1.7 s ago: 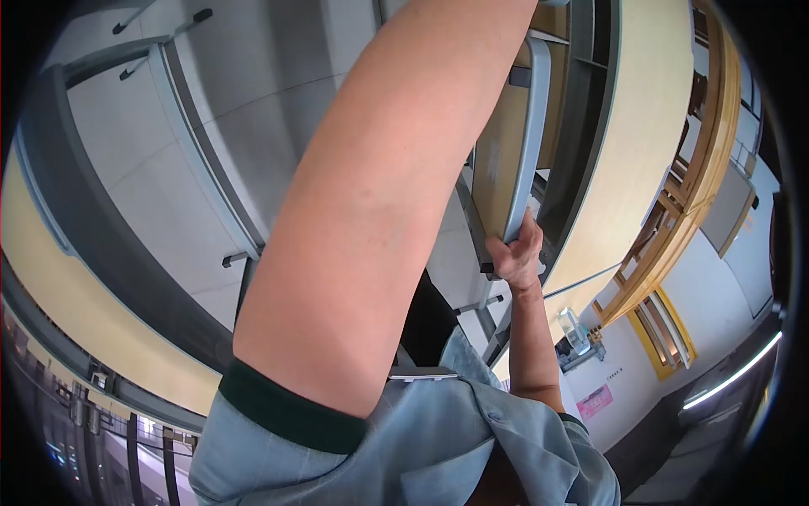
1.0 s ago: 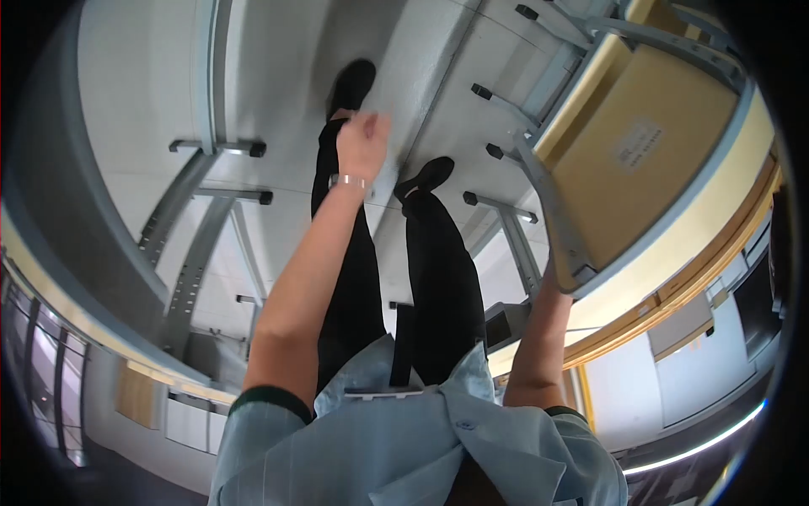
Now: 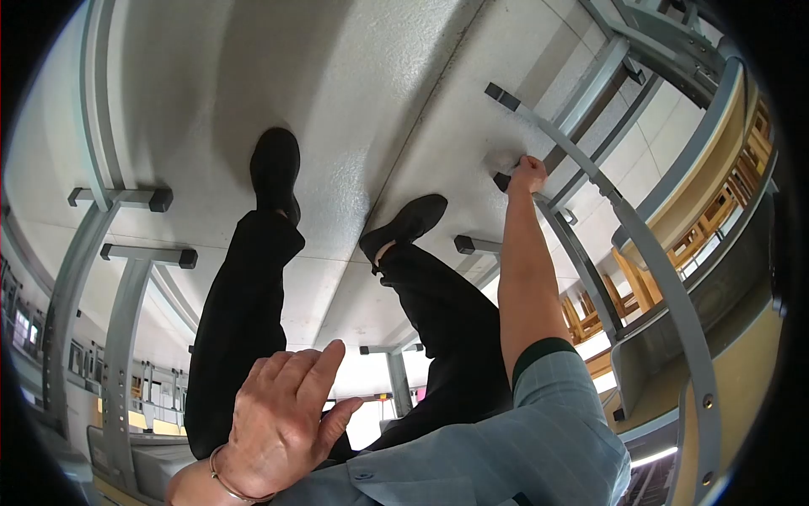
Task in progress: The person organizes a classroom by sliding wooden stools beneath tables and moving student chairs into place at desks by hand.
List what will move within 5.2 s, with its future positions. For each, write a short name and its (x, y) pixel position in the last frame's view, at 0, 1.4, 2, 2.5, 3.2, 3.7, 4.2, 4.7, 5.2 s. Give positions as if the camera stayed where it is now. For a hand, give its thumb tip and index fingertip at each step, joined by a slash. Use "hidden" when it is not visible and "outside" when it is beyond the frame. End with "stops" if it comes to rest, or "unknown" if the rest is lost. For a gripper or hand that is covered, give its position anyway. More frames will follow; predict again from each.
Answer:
left hand: (359, 402)/(333, 349) (367, 394)/(349, 337) (363, 392)/(354, 341) (406, 405)/(407, 387) outside outside outside (355, 486)/(352, 487) (337, 474)/(336, 476)
right hand: (523, 157)/(526, 159) (529, 154)/(530, 158) (529, 165)/(522, 166) (468, 337)/(465, 336) outside outside outside (356, 496)/(357, 495) (336, 479)/(337, 479)

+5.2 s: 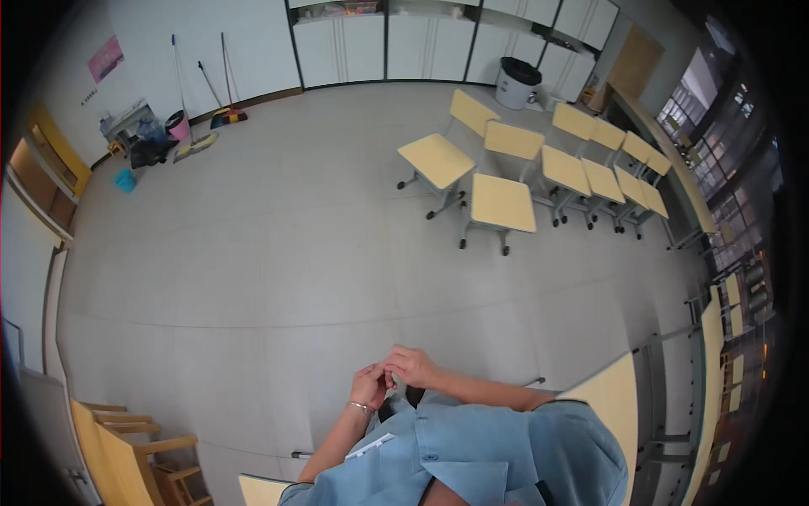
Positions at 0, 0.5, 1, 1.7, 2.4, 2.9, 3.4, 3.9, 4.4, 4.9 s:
left hand: (381, 365)/(386, 371) (278, 229)/(284, 230) (237, 154)/(242, 156) (176, 177)/(179, 178) (158, 173)/(160, 174) (140, 156)/(142, 157) (150, 141)/(152, 143) (149, 137)/(151, 138) (172, 131)/(175, 132) (163, 139)/(163, 138)
right hand: (388, 369)/(385, 367) (279, 218)/(281, 218) (257, 144)/(260, 146) (183, 124)/(184, 124) (166, 104)/(167, 104) (160, 99)/(161, 99) (166, 100)/(166, 101) (164, 117)/(165, 117) (150, 141)/(150, 143) (159, 157)/(160, 159)

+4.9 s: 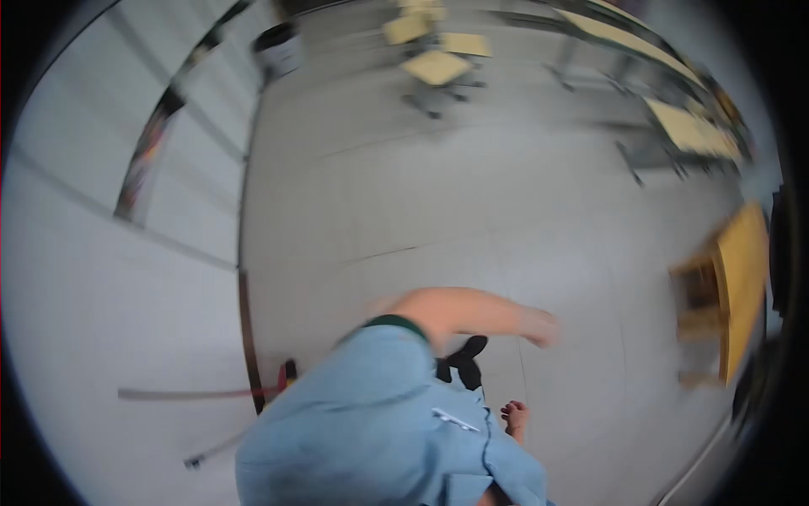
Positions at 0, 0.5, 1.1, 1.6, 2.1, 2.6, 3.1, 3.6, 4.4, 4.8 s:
student chair with light wood seat and gray frame: (432, 67) (432, 67) (432, 67) (432, 67) (426, 62) (427, 70) (444, 72) (494, 82) (564, 89) (584, 87)
student chair with light wood seat and gray frame: (463, 46) (463, 46) (463, 46) (463, 46) (463, 46) (463, 46) (462, 49) (512, 63) (590, 89) (609, 91)
left hand: (537, 339)/(536, 340) (630, 106)/(633, 107) (399, 51)/(401, 52) (345, 17)/(344, 20) outside outside/(411, 6) (436, 12)/(437, 15) (492, 18)/(492, 22) (583, 43)/(578, 42) (604, 50)/(601, 49)
right hand: (509, 403)/(509, 400) (539, 237)/(537, 238) (443, 111)/(444, 115) (375, 41)/(381, 43) (380, 15)/(391, 16) (389, 24)/(399, 23) (404, 27)/(413, 28) (462, 35)/(469, 36) (548, 46)/(553, 48) (569, 47)/(576, 50)

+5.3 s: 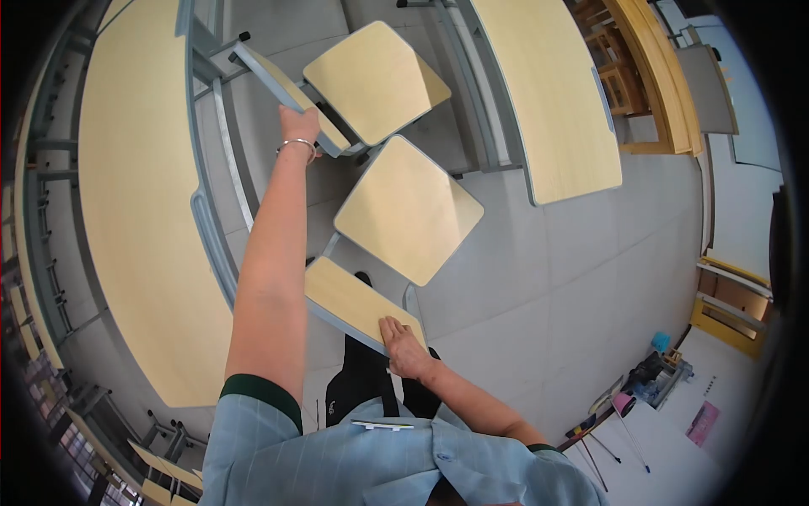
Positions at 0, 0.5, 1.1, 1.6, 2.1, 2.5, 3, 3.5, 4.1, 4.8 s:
student chair with light wood seat and gray frame: (397, 230) (392, 147) (424, 62) (429, 41) (427, 49) (427, 66) stops
student chair with light wood seat and gray frame: (362, 87) (361, 43) (396, 11) outside (420, 5) stops
left hand: (314, 108)/(296, 107) (310, 33)/(300, 35) outside outside outside (284, 208)/(280, 212) (336, 206)/(331, 207) (302, 160)/(296, 159) stops
right hand: (396, 356)/(387, 321) (372, 259)/(367, 214) (404, 108)/(404, 80) (405, 65)/(404, 52) (411, 63)/(412, 58) (448, 80)/(469, 75) (407, 70)/(426, 58) (408, 71)/(426, 61) (406, 71)/(422, 62) (418, 69)/(429, 59)

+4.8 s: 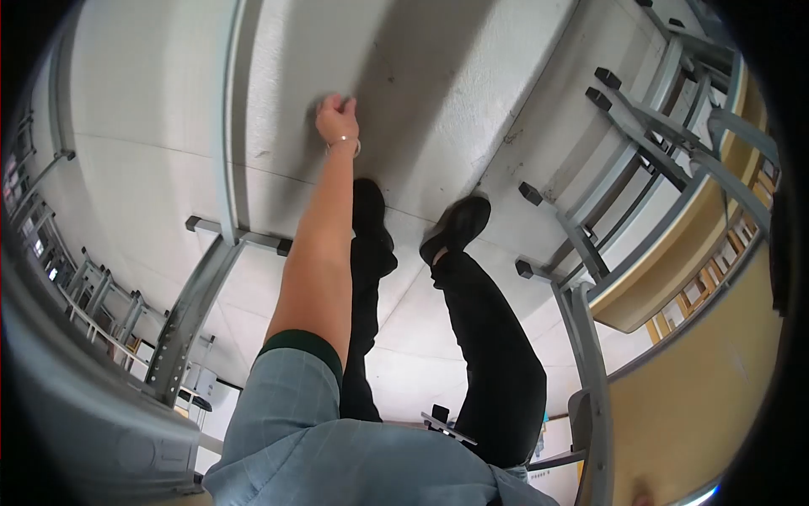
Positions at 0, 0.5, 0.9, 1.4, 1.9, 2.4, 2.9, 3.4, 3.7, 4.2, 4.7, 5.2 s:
left hand: (350, 102)/(339, 99) (347, 101)/(348, 98) (350, 98)/(346, 86) (347, 103)/(348, 96) (468, 297)/(467, 301) outside outside outside outside/(484, 504) (503, 486)/(502, 483) (524, 452)/(523, 450) (520, 450)/(519, 448)
right hand: (649, 465)/(678, 435) (654, 448)/(681, 418) (651, 444)/(678, 413) (652, 449)/(682, 413) (665, 493)/(697, 452) outside outside outside outside (466, 499)/(464, 498) (482, 491)/(479, 491) (484, 481)/(483, 480)

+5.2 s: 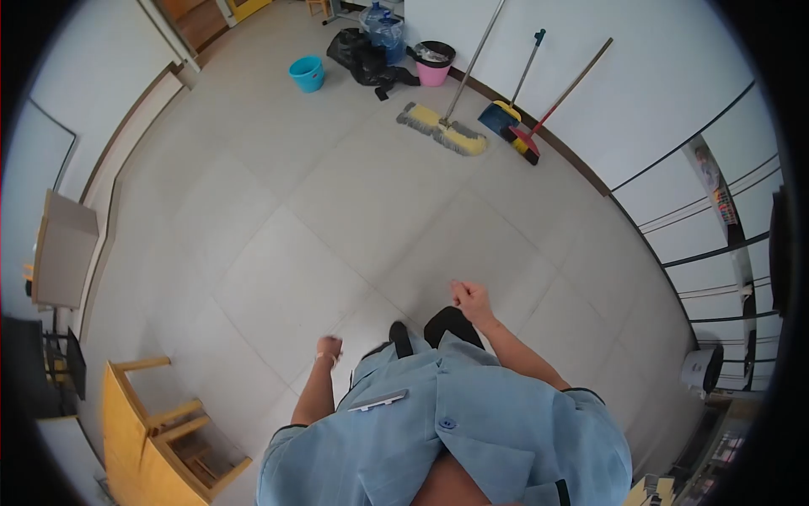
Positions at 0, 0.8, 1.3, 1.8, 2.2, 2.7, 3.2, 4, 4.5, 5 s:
left hand: (338, 340)/(340, 345) (341, 207)/(345, 214) (345, 112)/(346, 117) (375, 99)/(377, 104) (405, 115)/(407, 122) (493, 211)/(494, 212) (543, 262)/(542, 261) (631, 348)/(628, 347) (664, 360)/(661, 359) (681, 380)/(679, 378)
right hand: (454, 283)/(455, 299) (442, 56)/(446, 65) (439, 18)/(443, 22) (437, 11)/(440, 14) (405, 60)/(413, 60) (382, 115)/(384, 114) (393, 273)/(391, 270) (563, 427)/(561, 425) (614, 453)/(611, 453) (659, 448)/(656, 449)

